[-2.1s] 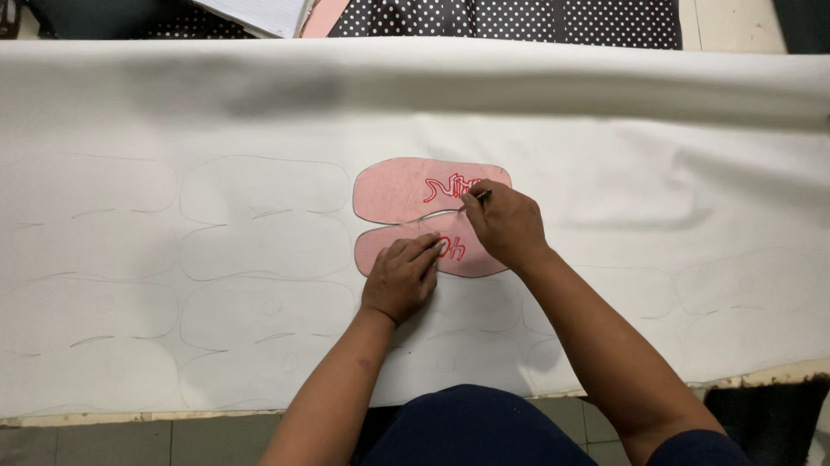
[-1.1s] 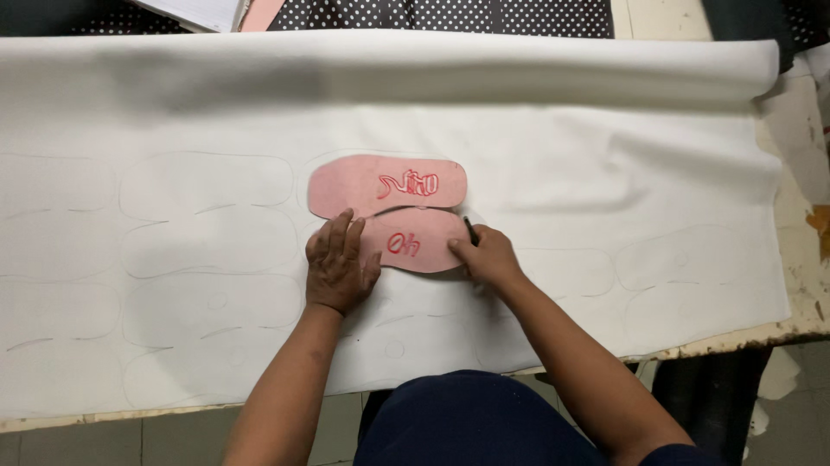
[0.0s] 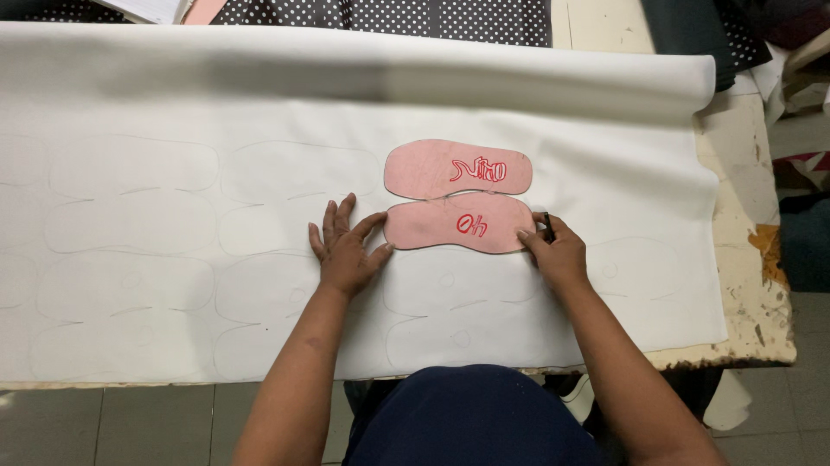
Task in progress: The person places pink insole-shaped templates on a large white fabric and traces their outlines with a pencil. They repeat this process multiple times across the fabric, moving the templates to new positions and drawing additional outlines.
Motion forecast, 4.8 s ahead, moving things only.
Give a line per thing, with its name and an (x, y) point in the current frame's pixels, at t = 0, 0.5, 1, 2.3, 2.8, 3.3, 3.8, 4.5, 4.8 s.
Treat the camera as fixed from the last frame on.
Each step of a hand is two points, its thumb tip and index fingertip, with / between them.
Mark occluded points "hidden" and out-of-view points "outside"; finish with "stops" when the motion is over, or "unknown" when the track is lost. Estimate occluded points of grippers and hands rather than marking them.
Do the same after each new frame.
dark pencil: (547, 228) (548, 227) (549, 227) (548, 229) (535, 228) (503, 209) (454, 241) (432, 192) (414, 183)
left hand: (394, 250)/(385, 219) (394, 250)/(387, 221) (395, 249)/(376, 219) (393, 253)/(385, 224) (397, 244)/(405, 234) (483, 276)/(478, 239) (493, 289)/(488, 264) (506, 307)/(499, 249) (503, 306)/(497, 249)
right hand: (520, 232)/(534, 218) (522, 231)/(535, 217) (521, 231)/(536, 216) (519, 232)/(534, 219) (514, 232)/(530, 222) (495, 206)/(492, 203) (445, 251)/(451, 246) (421, 202)/(432, 201) (407, 195)/(420, 196)

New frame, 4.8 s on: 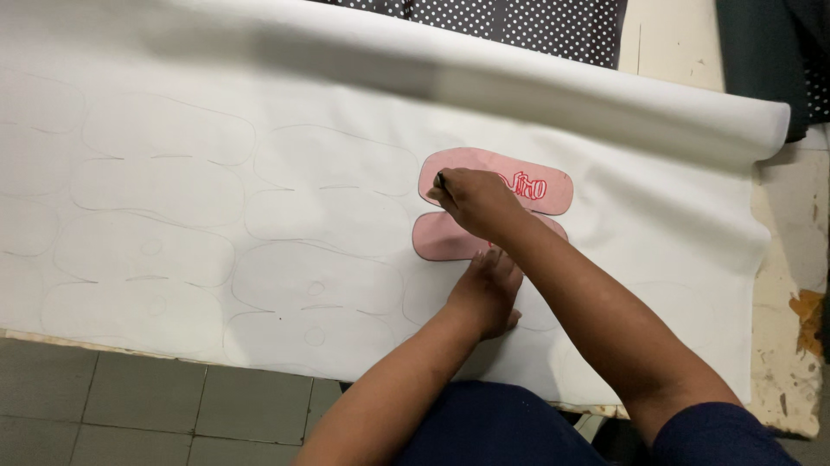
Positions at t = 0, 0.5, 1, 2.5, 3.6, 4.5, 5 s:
pink double insole template: (492, 208) (492, 208) (492, 208) (492, 208) (492, 208) (486, 214) (610, 220)
dark pencil: (441, 181) (450, 132) (594, 171) (477, 273) (517, 198) (551, 249) (692, 249)
left hand: (515, 318)/(516, 259) (510, 317)/(515, 261) (501, 309)/(509, 253) (503, 213)/(510, 241) (469, 276)/(485, 253) (468, 267)/(475, 232) (466, 256)/(455, 222)
right hand: (432, 193)/(445, 196) (435, 131)/(443, 132) (581, 168)/(586, 171) (463, 272)/(462, 269) (501, 195)/(508, 198) (533, 253)/(545, 262) (660, 251)/(676, 260)

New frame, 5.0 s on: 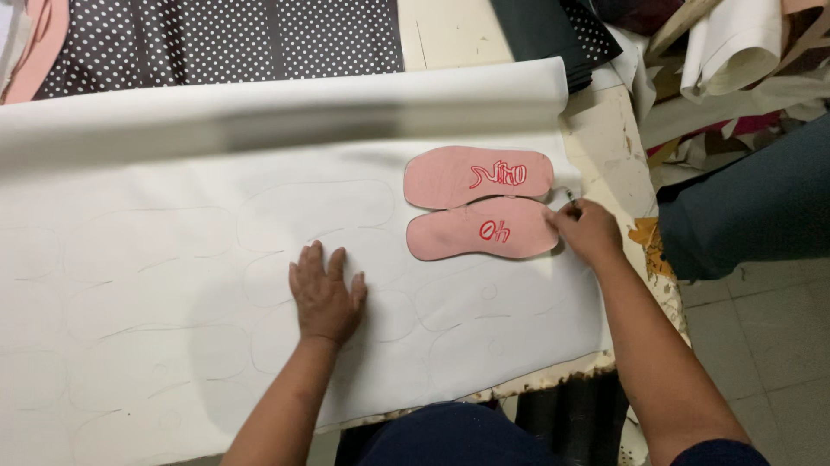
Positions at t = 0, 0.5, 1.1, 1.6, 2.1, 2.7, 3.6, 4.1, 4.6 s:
pink double insole template: (481, 203) (482, 215) (482, 215) (488, 197) (493, 186) (473, 206) (481, 202) stops
dark pencil: (572, 205) (569, 99) (565, 165) (588, 221) (602, 214) (564, 250) (578, 214) stops
left hand: (363, 278)/(343, 249) (406, 302)/(392, 266) (413, 302)/(399, 267) (415, 283)/(407, 252) (435, 278)/(410, 229) (477, 284)/(469, 288) (427, 270)/(409, 234) (422, 266)/(410, 233) (415, 266)/(398, 239)
right hand: (545, 215)/(564, 218) (522, 89)/(549, 66) (535, 183)/(569, 167) (553, 227)/(569, 221) (563, 206)/(570, 198) (536, 248)/(541, 243) (548, 221)/(558, 217) stops

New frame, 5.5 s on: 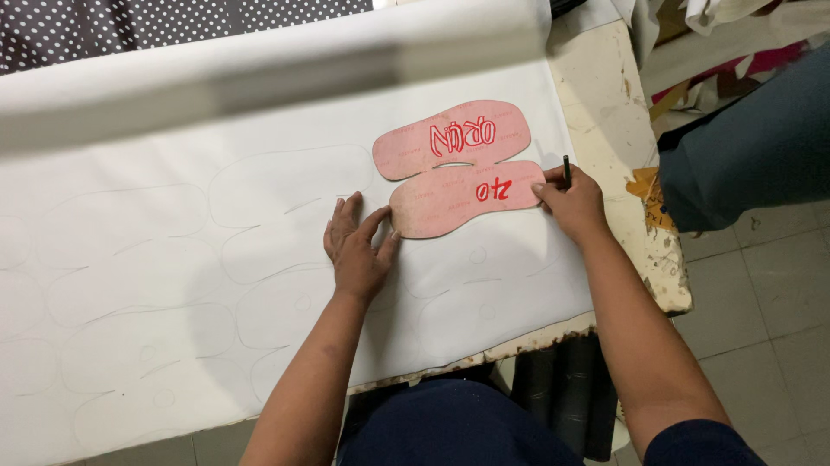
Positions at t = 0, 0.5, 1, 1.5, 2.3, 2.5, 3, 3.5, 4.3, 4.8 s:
dark pencil: (567, 175) (565, 175) (555, 123) (394, 203) (386, 153) (384, 133) (540, 92) (524, 155) (493, 217) (430, 240)
left hand: (398, 236)/(389, 210) (398, 237)/(393, 215) (489, 254)/(460, 208) (499, 251)/(486, 210) (471, 237)/(473, 212) (465, 238)/(461, 204) (461, 243)/(464, 206) (456, 243)/(461, 206) (473, 205)/(464, 193) (457, 166)/(463, 189)
right hand: (537, 187)/(545, 182) (535, 186)/(544, 181) (534, 130)/(536, 137) (382, 211)/(394, 202) (382, 167)/(398, 164) (373, 138)/(385, 135) (530, 91)/(534, 95) (519, 157)/(520, 156) (481, 223)/(483, 215) (416, 243)/(416, 234)

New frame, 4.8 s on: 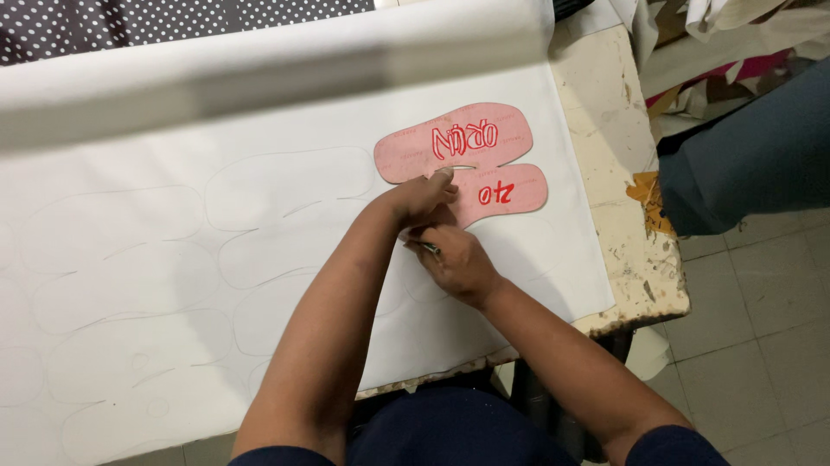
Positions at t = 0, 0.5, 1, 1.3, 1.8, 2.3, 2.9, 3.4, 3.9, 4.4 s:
pink double insole template: (460, 167) (460, 167) (460, 167) (460, 167) (460, 167) (460, 167) (427, 213) (276, 269) (268, 270) (255, 270)
dark pencil: (425, 246) (454, 190) (420, 180) (474, 149) (491, 156) (492, 156) (509, 265) (511, 281) (553, 270) (530, 215)
left hand: (452, 170)/(457, 193) (477, 250)/(465, 216) (471, 241)/(470, 216) (471, 252)/(459, 234) (466, 247)/(455, 242) (457, 244)/(451, 223) (369, 265)/(329, 237) (208, 308)/(201, 296) (203, 313)/(189, 307) (177, 303)/(178, 304)
right hand: (411, 249)/(412, 240) (448, 193)/(452, 189) (412, 179)/(418, 177) (467, 146)/(472, 149) (483, 150)/(489, 152) (491, 151)/(491, 154) (487, 253)/(485, 253) (512, 252)/(485, 257) (581, 254)/(528, 261) (506, 209)/(509, 205)

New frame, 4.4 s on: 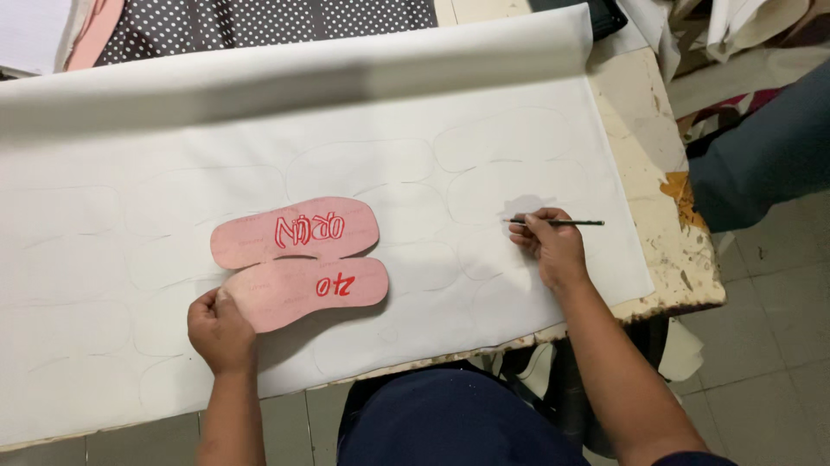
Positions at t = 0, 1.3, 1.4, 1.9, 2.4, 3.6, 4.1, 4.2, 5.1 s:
pink double insole template: (298, 261) (297, 240) (296, 240) (298, 243) (291, 241) (276, 225) (271, 224) (251, 225) (99, 245)
dark pencil: (555, 223) (566, 204) (572, 204) (557, 159) (497, 166) (432, 219) (410, 239) (393, 254) (324, 251)
left hand: (223, 289)/(222, 292) (245, 278)/(221, 279) (245, 279)/(220, 280) (246, 280)/(222, 284) (236, 286)/(223, 296) (238, 281)/(228, 293) (229, 282)/(229, 290) (207, 287)/(213, 293) (83, 300)/(75, 313)
right hand: (533, 216)/(535, 213) (532, 200)/(537, 200) (536, 200)/(541, 199) (535, 153)/(535, 150) (471, 168)/(470, 163) (411, 224)/(408, 224) (393, 240)/(386, 252) (374, 256)/(369, 264) (303, 248)/(306, 247)

